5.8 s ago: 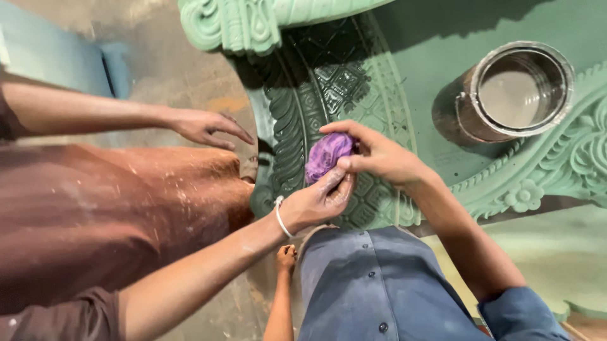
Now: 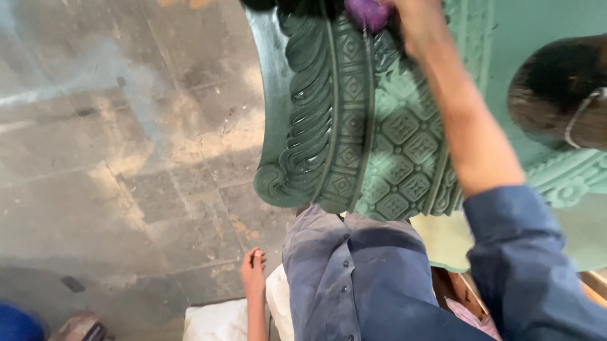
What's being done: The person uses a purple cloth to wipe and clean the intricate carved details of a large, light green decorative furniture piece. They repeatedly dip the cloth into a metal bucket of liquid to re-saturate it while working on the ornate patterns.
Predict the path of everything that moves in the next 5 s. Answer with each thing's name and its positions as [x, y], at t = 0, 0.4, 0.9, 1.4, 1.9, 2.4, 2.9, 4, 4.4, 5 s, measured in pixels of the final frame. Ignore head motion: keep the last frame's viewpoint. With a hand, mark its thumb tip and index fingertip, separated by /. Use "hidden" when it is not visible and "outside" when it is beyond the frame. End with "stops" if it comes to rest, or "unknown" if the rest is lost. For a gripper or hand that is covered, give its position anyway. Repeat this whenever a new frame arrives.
purple cloth: hidden [457, 98] [565, 144] outside outside outside outside outside outside outside
left hand: [257, 249]/[259, 245] [279, 189]/[280, 180] [545, 141]/[541, 118] outside outside [596, 84]/outside [588, 84]/[605, 87] [590, 85]/outside [560, 87]/[580, 88] [384, 107]/[404, 102]

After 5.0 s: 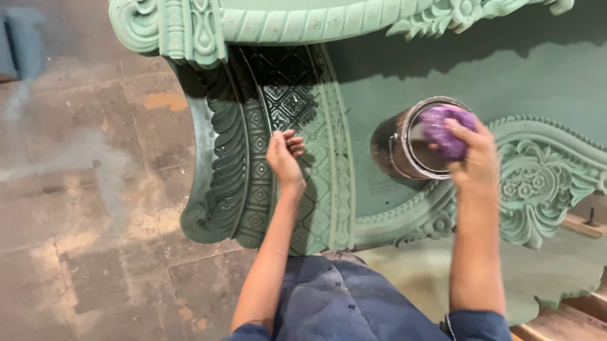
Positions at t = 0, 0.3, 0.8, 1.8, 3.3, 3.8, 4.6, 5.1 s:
purple cloth: [446, 131] [331, 94] [315, 73] [313, 96] [302, 112] [282, 133] [280, 130] [291, 121]
left hand: [275, 135]/[292, 133] [247, 130]/[263, 131] [248, 109]/[259, 113] [252, 106]/[262, 112] [248, 124]/[257, 125] [235, 129]/[246, 130] [231, 133]/[243, 133] [225, 126]/[238, 127]
right hand: [448, 122]/[444, 110] [331, 99]/[327, 87] [317, 94]/[310, 80] [314, 115]/[304, 92] [299, 136]/[296, 112] [282, 149]/[272, 129] [288, 148]/[272, 128] [295, 137]/[283, 119]

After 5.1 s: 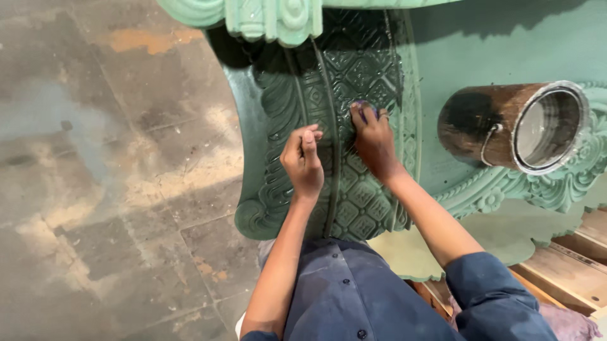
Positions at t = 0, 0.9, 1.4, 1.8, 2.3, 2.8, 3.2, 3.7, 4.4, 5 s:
purple cloth: [361, 109] [353, 96] [389, 84] [388, 107] [418, 136] [510, 123] [500, 132] [593, 134] outside [376, 112]
left hand: [308, 132]/[316, 128] [322, 122]/[329, 120] [320, 125]/[328, 123] [330, 121]/[337, 120] [339, 126]/[347, 125] [371, 149]/[376, 147] [386, 163]/[389, 159] [392, 163]/[394, 158] [377, 167]/[378, 162] [305, 146]/[312, 145]
right hand: [365, 127]/[353, 106] [354, 130]/[343, 110] [391, 106]/[383, 84] [381, 120]/[375, 97] [425, 142]/[422, 126] [513, 128]/[510, 109] [499, 136]/[496, 118] outside/[593, 113] outside [369, 127]/[372, 104]

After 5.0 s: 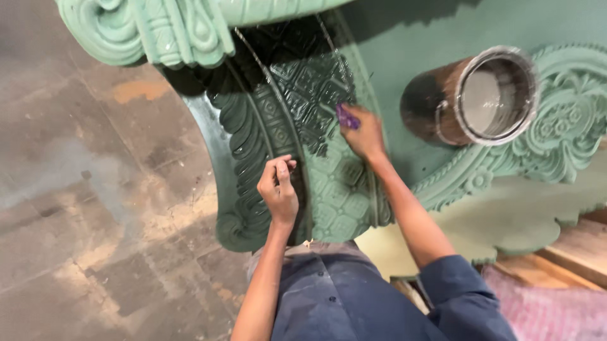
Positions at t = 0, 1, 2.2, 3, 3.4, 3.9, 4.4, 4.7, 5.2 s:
purple cloth: [347, 117] [362, 123] [366, 138] [327, 125] [339, 138] [335, 105] [325, 111] [341, 122] [336, 97]
left hand: [281, 162]/[289, 159] [271, 151]/[280, 152] [285, 152]/[291, 152] [295, 154]/[298, 151] [309, 146]/[307, 138] [302, 152]/[300, 144] [297, 155]/[295, 147] [293, 155]/[290, 145] [291, 154]/[287, 144]
right hand: [343, 132]/[342, 111] [356, 135]/[352, 116] [360, 153]/[362, 131] [328, 158]/[321, 133] [342, 160]/[336, 138] [334, 139]/[325, 116] [331, 125]/[322, 100] [343, 124]/[332, 103] [345, 117]/[335, 92]

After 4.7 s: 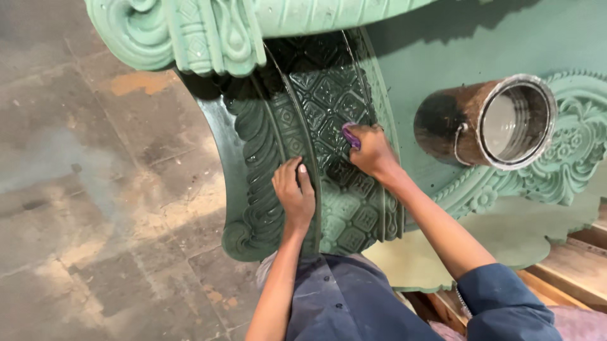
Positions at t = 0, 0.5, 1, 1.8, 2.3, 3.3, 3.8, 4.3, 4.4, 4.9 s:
purple cloth: [351, 135] [349, 111] [354, 131] [350, 159] [359, 154] [339, 116] [328, 121] [320, 171] [325, 160] [318, 147]
left hand: [303, 167]/[300, 157] [300, 166]/[297, 156] [300, 168]/[296, 157] [342, 154]/[330, 152] [349, 153]/[350, 146] [300, 159]/[298, 150] [297, 160]/[293, 150] [287, 162]/[284, 151] [287, 163]/[284, 153] [290, 168]/[285, 157]
right hand: [353, 139]/[343, 116] [356, 132]/[349, 106] [352, 128]/[358, 114] [368, 152]/[367, 147] [362, 156]/[362, 144] [347, 139]/[337, 119] [341, 141]/[327, 124] [324, 185]/[316, 162] [326, 181]/[321, 156] [325, 176]/[315, 156]

